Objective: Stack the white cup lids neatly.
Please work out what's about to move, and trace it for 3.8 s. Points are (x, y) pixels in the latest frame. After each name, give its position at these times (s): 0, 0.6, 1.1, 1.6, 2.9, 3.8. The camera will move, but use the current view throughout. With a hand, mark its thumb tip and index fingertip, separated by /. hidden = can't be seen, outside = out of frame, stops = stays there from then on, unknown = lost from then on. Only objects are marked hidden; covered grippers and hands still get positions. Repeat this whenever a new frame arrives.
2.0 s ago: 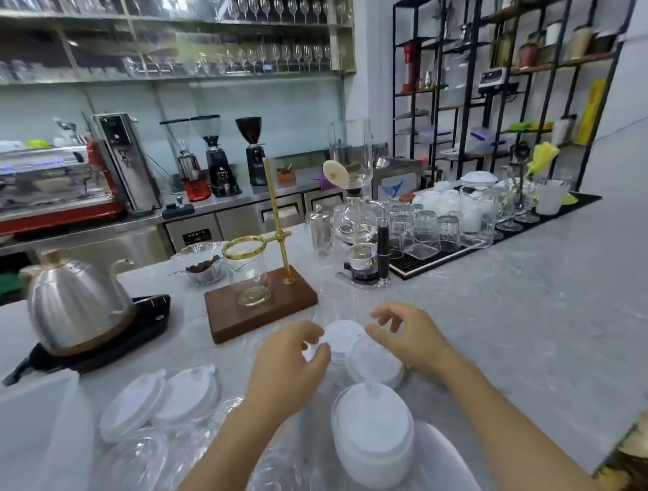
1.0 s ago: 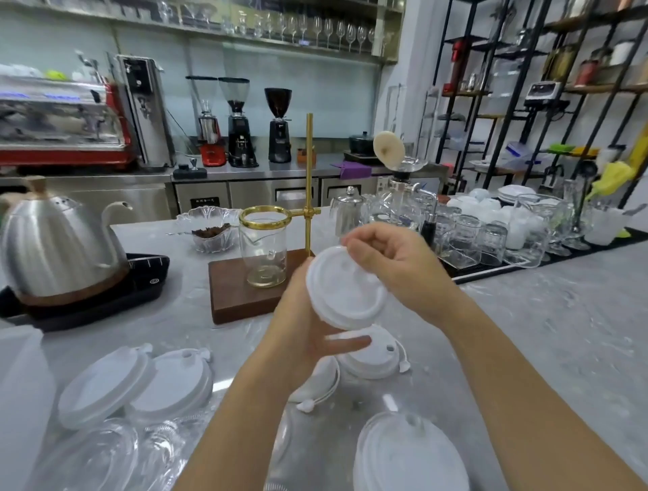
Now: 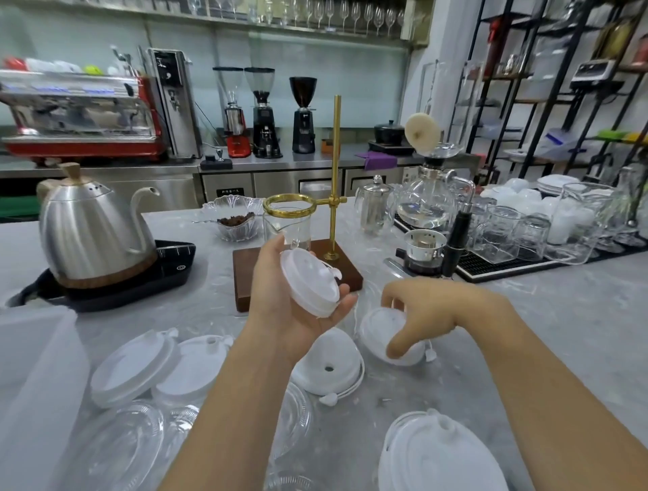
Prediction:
white cup lid: (310, 281) (329, 286) hidden hidden hidden hidden
white cup lid: (391, 335) (348, 266) (328, 282) hidden hidden hidden
white cup lid: (327, 362) (327, 362) (327, 362) (327, 362) (313, 266) (317, 262)
short stack of white cup lids: hidden hidden hidden (260, 251) (306, 274) (315, 265)
left hand: (291, 235)/(329, 258) (320, 239)/(365, 247) (316, 225)/(353, 242) (245, 204)/(277, 217) (298, 213)/(339, 242) (317, 206)/(344, 233)
right hand: (389, 356)/(383, 310) (361, 302)/(335, 223) (340, 312)/(301, 239) (321, 344)/(308, 298) (345, 290)/(297, 236) (328, 301)/(305, 199)

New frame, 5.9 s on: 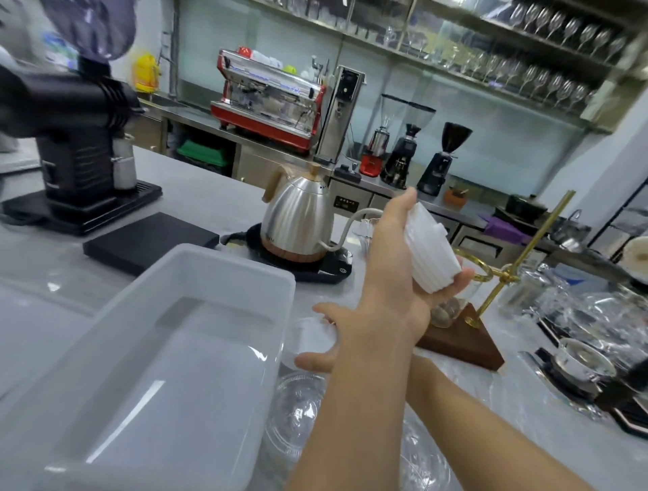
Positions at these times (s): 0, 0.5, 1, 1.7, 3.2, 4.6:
white cup lid: hidden (475, 309) outside hidden hidden hidden
white cup lid: (348, 368) (348, 368) (348, 368) (348, 368) (229, 287) (160, 343)
short stack of white cup lids: (430, 248) (432, 232) (581, 254) (265, 326) (137, 345) (114, 369)
left hand: (425, 194)/(436, 221) (419, 176)/(434, 200) (479, 187)/(551, 214) (268, 223)/(327, 249) (128, 258)/(206, 284) (148, 279)/(220, 296)

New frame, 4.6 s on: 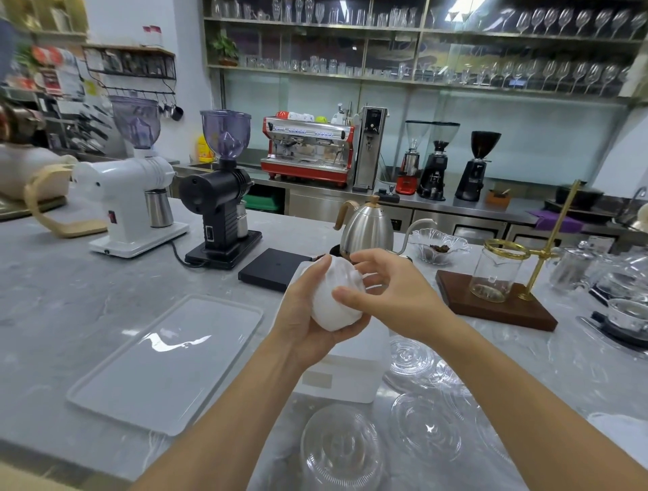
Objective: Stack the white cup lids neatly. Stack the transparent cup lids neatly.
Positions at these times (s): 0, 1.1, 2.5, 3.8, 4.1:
short stack of white cup lids: (336, 295) (355, 272) (318, 298) (321, 310) (321, 310)
left hand: (337, 260)/(359, 270) (348, 247)/(376, 254) (307, 313)/(304, 289) (285, 295)/(290, 286) (312, 441)/(303, 412)
right hand: (333, 291)/(347, 258) (374, 281)/(366, 268) (324, 297)/(332, 296) (440, 423)/(435, 411) outside/(383, 440)

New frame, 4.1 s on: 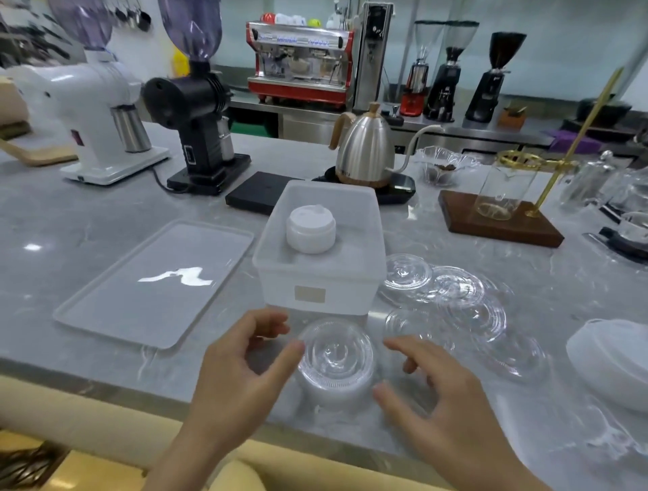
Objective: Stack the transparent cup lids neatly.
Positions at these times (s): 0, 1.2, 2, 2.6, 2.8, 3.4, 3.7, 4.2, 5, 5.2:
stack of transparent cup lids: (336, 360) (350, 343) (343, 349) (345, 351) (347, 351) (346, 351) (347, 350) (353, 355) stops
transparent cup lid: (415, 332) (415, 332) (415, 332) (415, 332) (418, 332) (422, 319) (375, 331) hidden hidden hidden
transparent cup lid: (477, 316) (477, 316) (477, 316) (477, 316) (477, 316) (477, 316) (477, 316) (477, 316) (462, 307) (471, 304)
left hand: (302, 350)/(294, 324) (366, 342)/(342, 286) (342, 307)/(349, 288) (350, 316)/(360, 292) (345, 319)/(362, 294) (352, 320)/(363, 295) (354, 311)/(365, 291) (351, 303)/(373, 292) (366, 332)/(381, 296) (368, 331)/(384, 298)
right hand: (377, 396)/(377, 348) (383, 397)/(375, 339) (405, 365)/(397, 300) (409, 352)/(390, 287) (406, 361)/(386, 288) (413, 356)/(397, 288) (373, 373)/(368, 287) (353, 384)/(347, 290) (439, 321)/(456, 272) (438, 320)/(464, 265)

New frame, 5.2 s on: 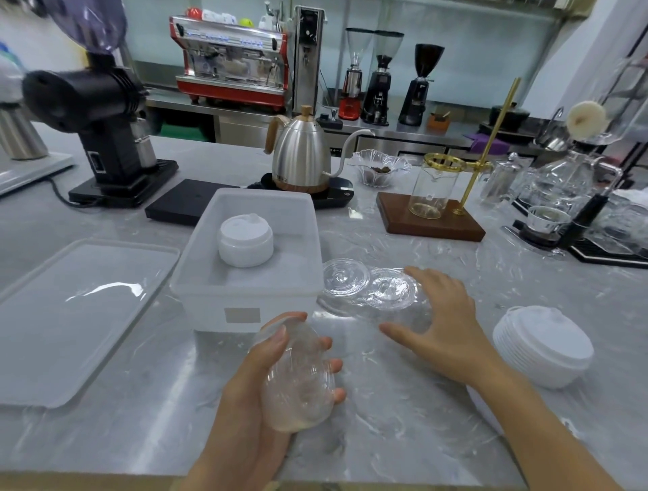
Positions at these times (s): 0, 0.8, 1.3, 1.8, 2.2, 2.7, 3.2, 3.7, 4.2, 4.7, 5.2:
stack of transparent cup lids: (295, 375) (304, 377) (293, 379) (296, 378) (297, 377) (298, 378) (295, 376) (284, 375) (280, 374) (283, 371) (285, 370)
transparent cup lid: (407, 307) (317, 370) hidden hidden hidden hidden hidden hidden hidden hidden hidden
transparent cup lid: (438, 348) (438, 348) (438, 348) (438, 348) (433, 343) (297, 377) (251, 375) hidden hidden hidden hidden
transparent cup lid: (344, 276) (344, 276) (344, 276) (344, 276) (344, 276) (344, 276) (344, 276) (344, 276) (344, 276) (397, 246) (300, 360)
left hand: (294, 360)/(319, 314) (292, 319)/(321, 305) (297, 360)/(314, 317) (301, 356)/(318, 318) (302, 354)/(318, 319) (301, 344)/(320, 319) (283, 332)/(324, 310) (280, 348)/(309, 319) (277, 349)/(306, 311) (278, 348)/(307, 312) (278, 332)/(310, 312)
right hand: (378, 326)/(399, 268) (287, 466)/(276, 316) (363, 383)/(364, 303) (415, 353)/(435, 309) (415, 359)/(433, 307) (322, 424)/(334, 301) (294, 422)/(302, 300) (324, 321)/(339, 270) (322, 297)/(345, 248) (381, 250)/(397, 225) (293, 423)/(292, 306)

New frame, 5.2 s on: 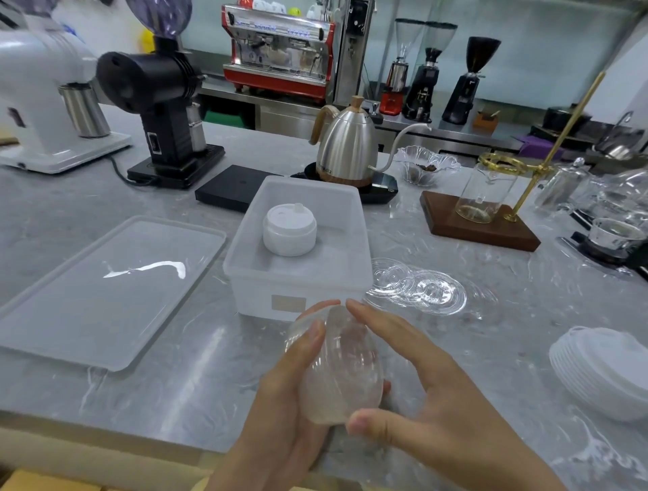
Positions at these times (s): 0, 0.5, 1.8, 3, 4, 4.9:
transparent cup lid: (386, 285) (386, 285) (363, 349) hidden hidden hidden
left hand: (341, 327)/(359, 308) (336, 336)/(358, 309) (343, 328)/(371, 309) (349, 340)/(363, 304) (344, 345)/(364, 307) (339, 343)/(361, 308)
right hand: (343, 420)/(348, 301) (386, 339)/(383, 262) (364, 408)/(371, 294) (394, 299)/(410, 244) (406, 311)/(421, 255) (427, 301)/(449, 263)

